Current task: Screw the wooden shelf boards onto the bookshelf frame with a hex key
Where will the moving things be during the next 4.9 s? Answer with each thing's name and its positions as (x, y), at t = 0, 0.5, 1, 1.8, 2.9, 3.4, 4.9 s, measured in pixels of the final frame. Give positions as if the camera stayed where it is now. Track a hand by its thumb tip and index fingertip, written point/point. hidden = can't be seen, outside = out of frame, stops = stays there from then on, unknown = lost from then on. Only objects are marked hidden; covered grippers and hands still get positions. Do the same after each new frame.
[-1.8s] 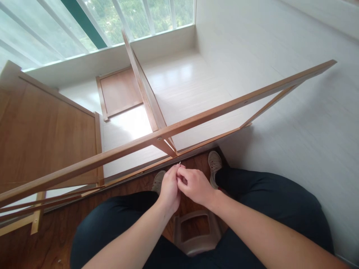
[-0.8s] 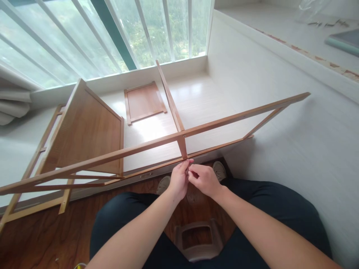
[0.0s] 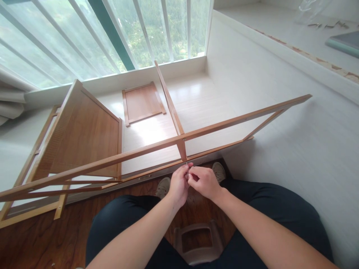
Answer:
right hand: (192, 176)/(193, 181) (192, 175)/(193, 181) (191, 172)/(190, 176) (189, 168)/(188, 177) (189, 169)/(188, 176) (189, 169)/(188, 177) (188, 171)/(189, 180)

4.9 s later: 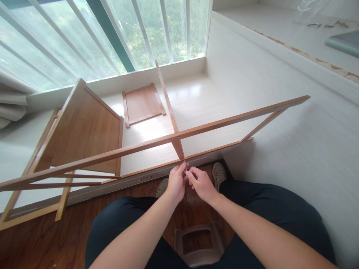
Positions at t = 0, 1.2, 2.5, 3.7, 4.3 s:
silver hex key: (186, 169) (188, 169) (190, 167) (186, 184) (187, 206)
left hand: (188, 162)/(187, 165) (188, 160)/(188, 165) (190, 162)/(191, 163) (189, 160)/(191, 162) (186, 148)/(174, 143)
right hand: (187, 172)/(189, 181) (191, 168)/(189, 175) (191, 170)/(193, 176) (190, 192)/(191, 195) (205, 213)/(201, 215)

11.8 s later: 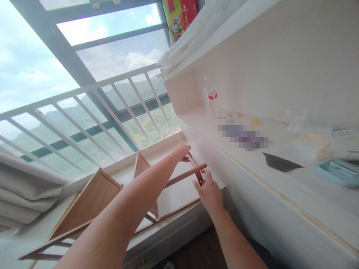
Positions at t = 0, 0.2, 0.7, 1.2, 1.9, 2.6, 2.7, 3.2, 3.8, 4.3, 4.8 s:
small wooden shelf board: (190, 158) (190, 159) (186, 159) (187, 158) (186, 158) (184, 167) (184, 166) (183, 166) (181, 162) (184, 165) (187, 162)
small metal screw: hidden hidden hidden hidden hidden hidden hidden hidden (229, 110) (197, 161) (206, 174)
left hand: (195, 146)/(189, 148) (193, 145)/(187, 149) (190, 151)/(188, 153) (191, 153)/(191, 155) (191, 156)/(186, 161) (192, 156)/(187, 160) (191, 156)/(187, 160) (190, 157)/(187, 162) (192, 160)/(189, 164) (196, 159)/(193, 161) (198, 156)/(194, 159)
right hand: (196, 180)/(201, 173) (195, 181)/(201, 172) (196, 181)/(200, 173) (196, 181)/(197, 181) (197, 183)/(200, 178) (229, 107)/(229, 109) (234, 111)/(233, 112) (237, 121)/(241, 117) (229, 112)/(230, 113) (193, 164)/(200, 164) (206, 176)/(207, 179)

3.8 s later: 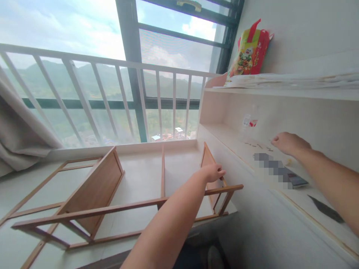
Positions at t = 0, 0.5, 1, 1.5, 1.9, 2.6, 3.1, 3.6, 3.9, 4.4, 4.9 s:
small wooden shelf board: (211, 170) (213, 174) (220, 173) (223, 171) (221, 170) (223, 170) (224, 171) (227, 171) (227, 171) (226, 170) (224, 171)
small metal screw: (271, 140) (252, 178) (241, 192) (240, 187) (238, 187) (236, 186) (238, 186) (237, 184) (236, 184) (235, 185) (244, 186)
left hand: (225, 173)/(220, 175) (231, 174)/(223, 174) (233, 171)/(226, 173) (234, 172)/(227, 171) (233, 172)/(226, 172) (234, 172)/(224, 173) (236, 173)/(226, 177) (240, 177)/(229, 181) (242, 177)/(230, 182) (239, 175)/(228, 180) (235, 172)/(226, 178)
right hand: (270, 142)/(271, 143) (253, 179)/(250, 181) (243, 193)/(239, 196) (244, 190)/(238, 193) (242, 190)/(237, 194) (240, 187)/(235, 191) (241, 186)/(236, 190) (240, 185)/(237, 191) (239, 186)/(237, 188) (237, 187)/(237, 187) (247, 189)/(244, 190)

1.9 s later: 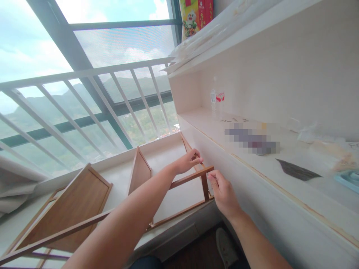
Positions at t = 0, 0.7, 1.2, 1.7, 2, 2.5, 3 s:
left hand: (203, 159)/(199, 160) (204, 158)/(198, 162) (204, 159)/(197, 165) (208, 163)/(201, 169) (208, 162)/(201, 170) (206, 161)/(199, 168) (203, 159)/(197, 167)
right hand: (210, 176)/(209, 180) (209, 173)/(207, 178) (209, 172)/(207, 177) (208, 171)/(209, 178) (207, 172)/(208, 175) (207, 174)/(209, 173) (210, 175)/(210, 176)

